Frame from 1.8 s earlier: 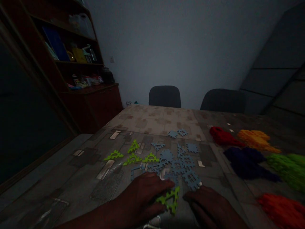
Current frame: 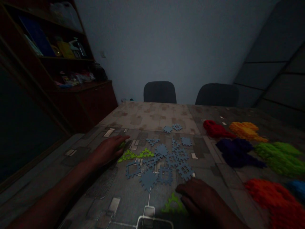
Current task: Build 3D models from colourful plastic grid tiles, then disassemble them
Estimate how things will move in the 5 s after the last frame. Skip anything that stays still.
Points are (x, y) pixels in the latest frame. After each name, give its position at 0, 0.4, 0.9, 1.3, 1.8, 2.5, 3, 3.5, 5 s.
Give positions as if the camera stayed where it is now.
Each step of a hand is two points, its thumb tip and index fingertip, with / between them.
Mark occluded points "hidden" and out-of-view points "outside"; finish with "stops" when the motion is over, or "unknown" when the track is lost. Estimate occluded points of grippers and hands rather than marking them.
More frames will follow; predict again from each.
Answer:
green triangular tile with arch hole: (124, 144) (145, 162) (171, 197) (171, 201) (175, 202) (173, 201) (176, 199) stops
left hand: (124, 147)/(130, 137) (141, 156)/(143, 139) (162, 185)/(169, 162) (164, 209)/(174, 184) (162, 205)/(174, 190) (167, 208)/(173, 187) (141, 156)/(145, 150) (141, 155)/(144, 145) (124, 160)/(130, 152)
right hand: (186, 195)/(177, 194) (187, 191)/(176, 183) (182, 203)/(178, 198) (184, 209)/(186, 207) (191, 214)/(187, 205) (188, 215)/(181, 198) (190, 209)/(186, 200) (189, 205)/(188, 196) unknown

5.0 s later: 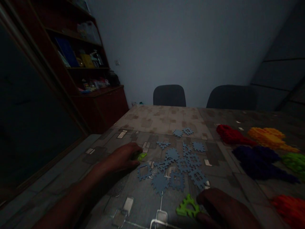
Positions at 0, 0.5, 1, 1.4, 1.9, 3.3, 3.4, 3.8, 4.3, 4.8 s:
green triangular tile with arch hole: (189, 206) (189, 206) (195, 214) (186, 210) (186, 210) (186, 213) (187, 213) (189, 213) stops
green triangular tile: (142, 156) (147, 156) (186, 199) (193, 201) (189, 204) hidden hidden hidden hidden hidden
green triangular tile: (120, 154) (120, 154) (120, 154) (120, 154) hidden (187, 201) (189, 201) (196, 200) (194, 191) (193, 210)
left hand: (137, 162)/(142, 154) (146, 158)/(148, 152) (186, 207)/(184, 195) (180, 205)/(183, 178) unknown

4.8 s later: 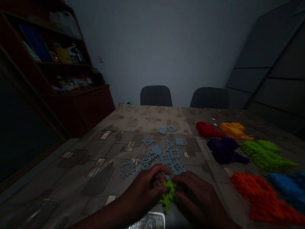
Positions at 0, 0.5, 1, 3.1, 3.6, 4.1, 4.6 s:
green triangular tile with arch hole: (166, 196) (167, 195) (168, 197) (207, 174) (296, 148) (298, 152) (287, 153)
green triangular tile: (168, 194) (167, 189) (168, 193) (213, 172) outside outside (298, 151)
left hand: (168, 189)/(170, 177) (162, 200)/(162, 180) (160, 209)/(160, 195) (202, 176)/(203, 175) (280, 151)/(272, 147) (290, 153)/(278, 145) (262, 142)/(261, 142)
right hand: (177, 190)/(172, 182) (179, 193)/(178, 194) (178, 209)/(176, 194) (216, 183)/(214, 178) (297, 155)/(298, 154) (296, 157)/(292, 155) (285, 160)/(279, 156)

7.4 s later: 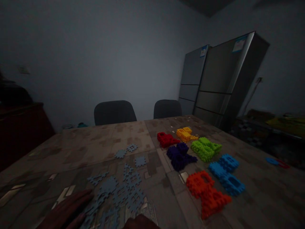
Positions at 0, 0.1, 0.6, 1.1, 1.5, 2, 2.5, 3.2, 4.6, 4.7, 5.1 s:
grey square tile with arch hole: (110, 220) (110, 220) (110, 220) (110, 220) (110, 220) (110, 220) (110, 220) (110, 220) outside outside outside
grey square window tile: (135, 200) (135, 200) (136, 200) (138, 200) (139, 198) (137, 206) (136, 216) (137, 218) (148, 203) (151, 198) (153, 193)

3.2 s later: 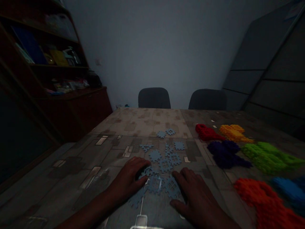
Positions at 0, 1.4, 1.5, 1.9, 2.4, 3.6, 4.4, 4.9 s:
grey square tile with arch hole: (153, 184) (156, 186) (156, 186) (157, 183) (160, 184) hidden (158, 193) (158, 193)
grey square window tile: (172, 188) (183, 181) (185, 179) (188, 176) (193, 173) (196, 166) (196, 167) (196, 164)
left hand: (147, 175)/(151, 164) (152, 196)/(159, 187) (152, 195)/(159, 186) (153, 194)/(159, 181) (155, 189)/(160, 179) (176, 180)/(185, 175) (164, 155)/(168, 151) (168, 164)/(183, 160)
right hand: (177, 203)/(172, 176) (185, 186)/(184, 174) (186, 182)/(187, 173) (194, 198)/(185, 178) (195, 183)/(194, 162) (207, 176)/(196, 158) (204, 174)/(195, 157) (202, 171)/(195, 156)

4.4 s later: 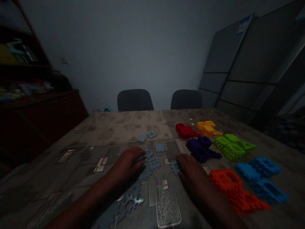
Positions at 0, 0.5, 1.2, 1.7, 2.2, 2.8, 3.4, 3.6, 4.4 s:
grey square window tile: (175, 167) (175, 164) (174, 163) (177, 160) stops
grey square window tile: (155, 163) (157, 165) (164, 174) (165, 171) (164, 173) (162, 180) (157, 184) (156, 183) (151, 185)
left hand: (143, 161)/(147, 156) (148, 170)/(162, 163) (157, 162)/(156, 159) (153, 175)/(165, 160) (150, 179)/(163, 163) (146, 192)/(155, 163) (144, 194)/(152, 163) (137, 186)/(147, 164) (137, 176)/(144, 160)
right hand: (183, 173)/(175, 158) (181, 171)/(175, 156) (183, 171)/(175, 161) (173, 177)/(172, 167) (172, 186)/(172, 171) (174, 193)/(169, 171) (173, 188)/(157, 175) (165, 195)/(162, 173) (154, 199)/(149, 177)

